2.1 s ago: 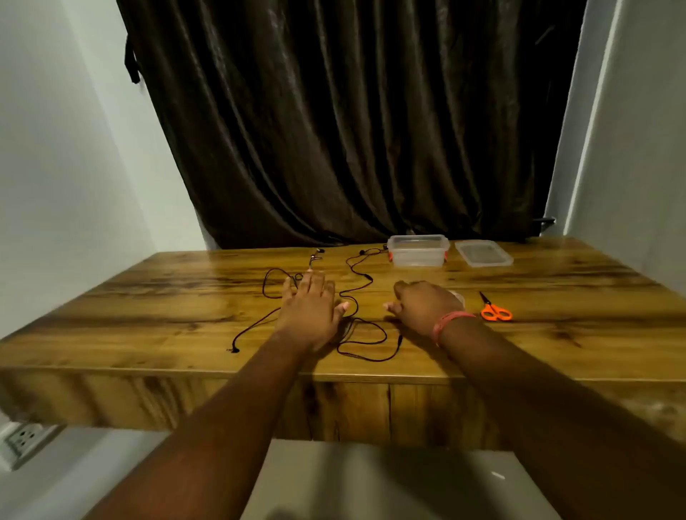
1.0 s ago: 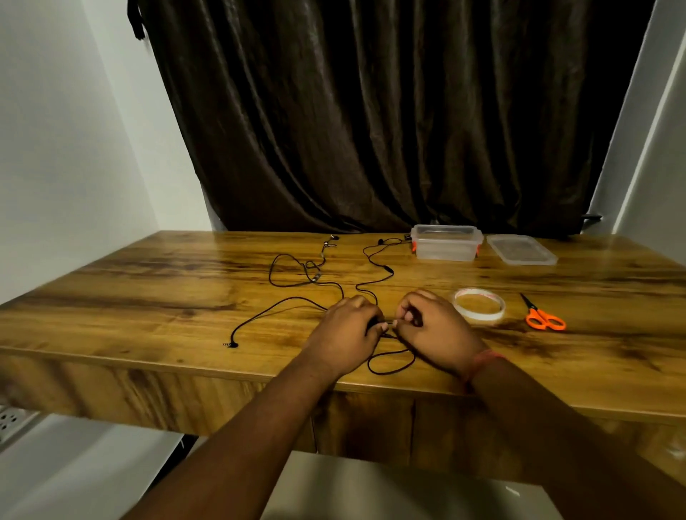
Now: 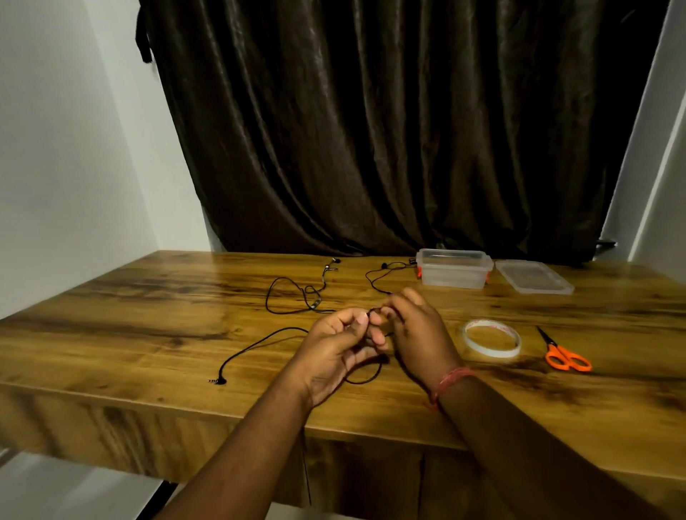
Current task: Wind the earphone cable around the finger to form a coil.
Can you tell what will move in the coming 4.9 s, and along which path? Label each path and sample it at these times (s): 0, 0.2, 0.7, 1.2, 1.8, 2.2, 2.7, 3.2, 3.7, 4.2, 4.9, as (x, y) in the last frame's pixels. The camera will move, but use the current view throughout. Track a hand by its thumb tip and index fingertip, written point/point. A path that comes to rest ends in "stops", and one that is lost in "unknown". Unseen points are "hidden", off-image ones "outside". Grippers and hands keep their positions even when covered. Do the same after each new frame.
black wired earphones: (375, 322) (346, 339) (370, 334) (347, 323) (374, 336) (357, 325) (370, 322) (363, 331) (359, 320) (379, 338) (345, 314)
left hand: (362, 316)/(376, 319) (335, 300)/(347, 296) (368, 327)/(385, 331) (341, 308)/(352, 301) (375, 332)/(386, 337) (352, 317)/(365, 308) (367, 328)/(380, 326) (363, 327)/(376, 321) (356, 319)/(367, 310) (375, 338)/(389, 341) (340, 309)/(349, 298)
right hand: (387, 315)/(373, 312) (357, 334)/(352, 330) (381, 316)/(378, 319) (358, 341)/(354, 336) (386, 315)/(382, 320) (367, 335)/(362, 335) (377, 324)/(375, 327) (378, 332)/(369, 331) (358, 348)/(360, 348) (386, 315)/(388, 320) (354, 353)/(358, 356)

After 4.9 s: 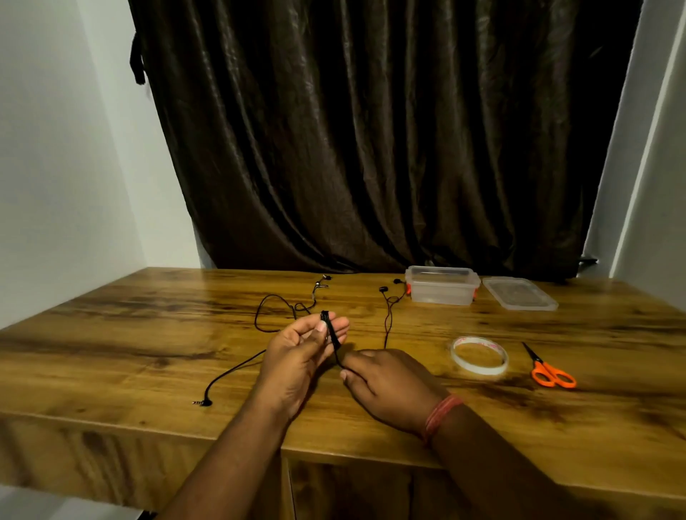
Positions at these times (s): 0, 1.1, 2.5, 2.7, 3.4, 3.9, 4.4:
black wired earphones: (332, 332) (332, 332) (334, 332) (335, 335) (354, 355) (332, 332) (356, 367)
left hand: (327, 327)/(337, 316) (322, 326)/(334, 314) (327, 328)/(339, 316) (334, 331)/(345, 322) (348, 350)/(366, 348) (326, 326)/(337, 317) (357, 350)/(367, 356)
right hand: (341, 373)/(346, 375) (344, 367)/(348, 370) (350, 362)/(354, 366) (343, 367)/(347, 369) (368, 339)/(367, 346) (344, 366)/(347, 370) (357, 353)/(362, 351)

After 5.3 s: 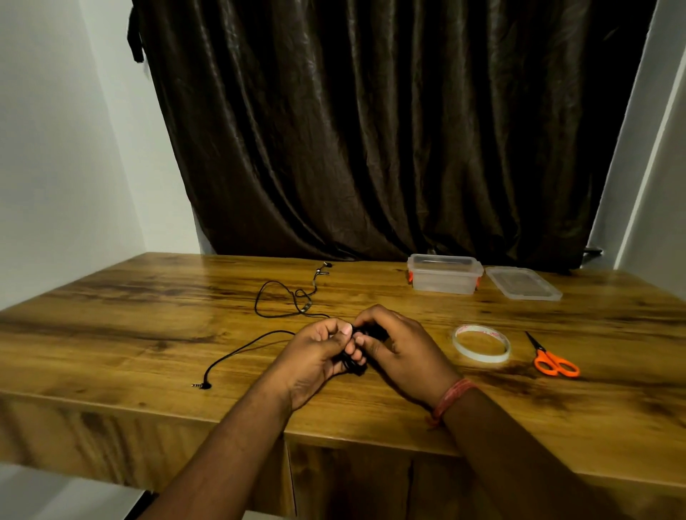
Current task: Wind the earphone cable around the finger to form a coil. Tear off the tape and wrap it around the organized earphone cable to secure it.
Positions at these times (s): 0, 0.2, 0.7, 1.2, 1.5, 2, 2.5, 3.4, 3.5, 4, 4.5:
black wired earphones: (357, 354) (356, 352) (356, 351) (358, 350) (360, 347) (363, 342) (364, 343) (355, 341) (350, 338) (334, 328) (339, 335)
roll of clear tape: (481, 343) (481, 343) (481, 343) (481, 343) (481, 343) (481, 343) (481, 343) (477, 341) (475, 340) (374, 338) (376, 337)
left hand: (353, 330)/(354, 342) (353, 328)/(357, 341) (351, 329)/(354, 336) (352, 325)/(354, 330) (350, 320)/(353, 324) (348, 329)/(349, 322) (352, 333)/(368, 330) (337, 326)/(360, 325) (334, 321)/(354, 322) (368, 334)/(355, 319) (363, 330)/(359, 332)
right hand: (359, 336)/(354, 328) (359, 334)/(357, 328) (359, 334)/(360, 326) (361, 332)/(363, 328) (365, 325)/(368, 326) (366, 322)/(369, 324) (368, 323)/(370, 323) (463, 347)/(470, 336) (471, 356)/(476, 344) (384, 350)/(384, 350) (389, 345)/(388, 345)

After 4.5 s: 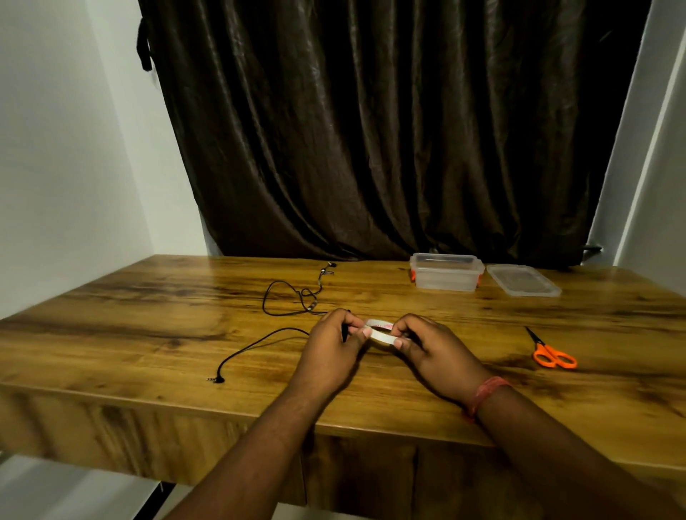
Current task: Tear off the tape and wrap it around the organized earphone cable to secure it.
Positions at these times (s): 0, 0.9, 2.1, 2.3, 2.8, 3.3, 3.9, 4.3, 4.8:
black wired earphones: (345, 330) (346, 327) (356, 341) (353, 336) (353, 336) (353, 334) (360, 347) (369, 353) (367, 337)
roll of clear tape: (382, 331) (386, 331) (398, 329) (396, 330) (393, 334) (393, 332) (399, 334) (402, 335) (397, 333)
left hand: (368, 326)/(365, 327) (372, 333)/(362, 327) (370, 327)/(371, 328) (378, 337)/(376, 332) (375, 333)/(372, 337) (378, 335)/(364, 340) (379, 334)/(379, 347) (373, 339)/(375, 348) (362, 325)/(361, 336)
right hand: (394, 340)/(392, 340) (394, 340)/(394, 339) (412, 334)/(408, 334) (409, 336)/(406, 335) (404, 339)/(401, 337) (402, 338)/(401, 336) (414, 335)/(410, 336) stops

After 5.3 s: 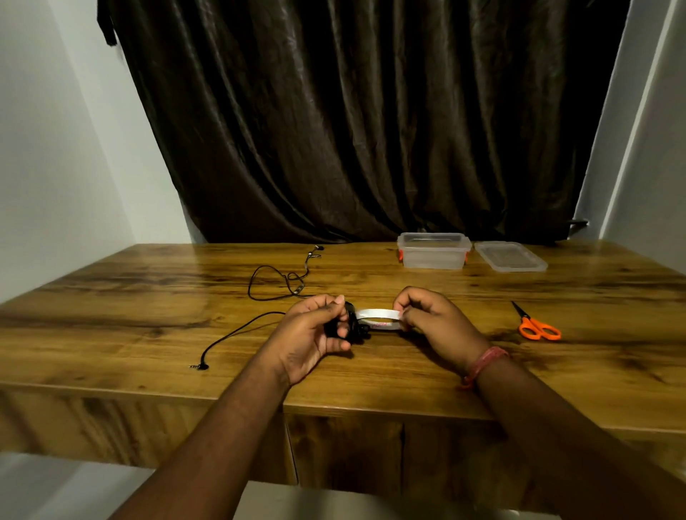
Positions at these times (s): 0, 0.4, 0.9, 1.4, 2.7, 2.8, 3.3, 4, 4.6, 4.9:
black wired earphones: (349, 324) (339, 310) stops
orange-handled scissors: (533, 325) (533, 325) (533, 325) (533, 325) (490, 333) (487, 336) (470, 339) (359, 346) (347, 338) (347, 338)
left hand: (344, 301)/(345, 313) (333, 291)/(336, 299) (327, 288)/(332, 297) (333, 293)/(337, 302) stops
right hand: (401, 314)/(395, 319) (400, 313)/(394, 320) (397, 313)/(393, 321) (391, 301)/(399, 317) (493, 345)/(500, 334) (491, 348)/(498, 336) (481, 347)/(486, 333) (357, 340)/(338, 385) (344, 331)/(330, 373) (343, 333)/(331, 371)

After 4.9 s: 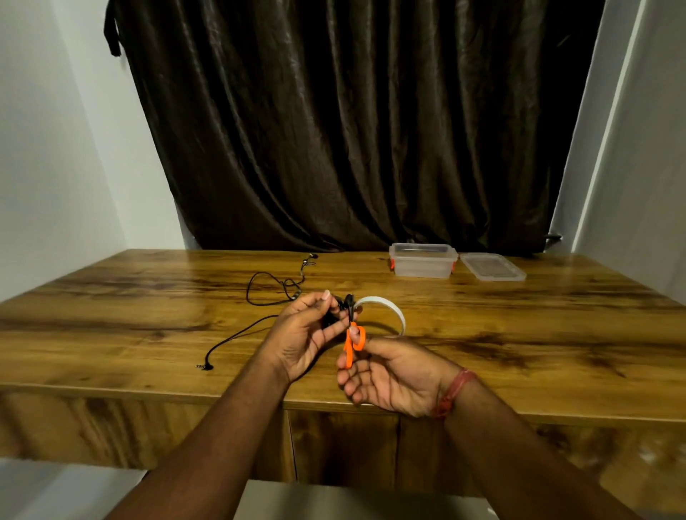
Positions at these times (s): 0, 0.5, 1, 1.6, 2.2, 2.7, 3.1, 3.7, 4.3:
black wired earphones: (337, 310) (330, 306) (331, 306) (333, 310) (335, 317) (337, 321) (338, 323) (347, 330) (352, 339)
roll of clear tape: (379, 319) (371, 315) (369, 319) (373, 323) (435, 327) (450, 328) stops
orange-handled scissors: (353, 336) (353, 337) (496, 335) (513, 337) (529, 339) (529, 339) (502, 332) stops
left hand: (331, 298)/(337, 305) (327, 295)/(333, 302) (327, 296)/(334, 299) (331, 299)/(337, 304) (334, 301)/(339, 311) (334, 301)/(339, 312) (336, 301)/(340, 315) (347, 305)/(346, 322) (354, 316)/(356, 326)
right hand: (346, 332)/(335, 367) (343, 344)/(345, 369) (497, 341)/(518, 352) (478, 319)/(490, 313) (441, 343)/(436, 334) (454, 333)/(452, 321) (494, 335)/(497, 325) (409, 322)/(407, 318) (353, 324)/(363, 323)

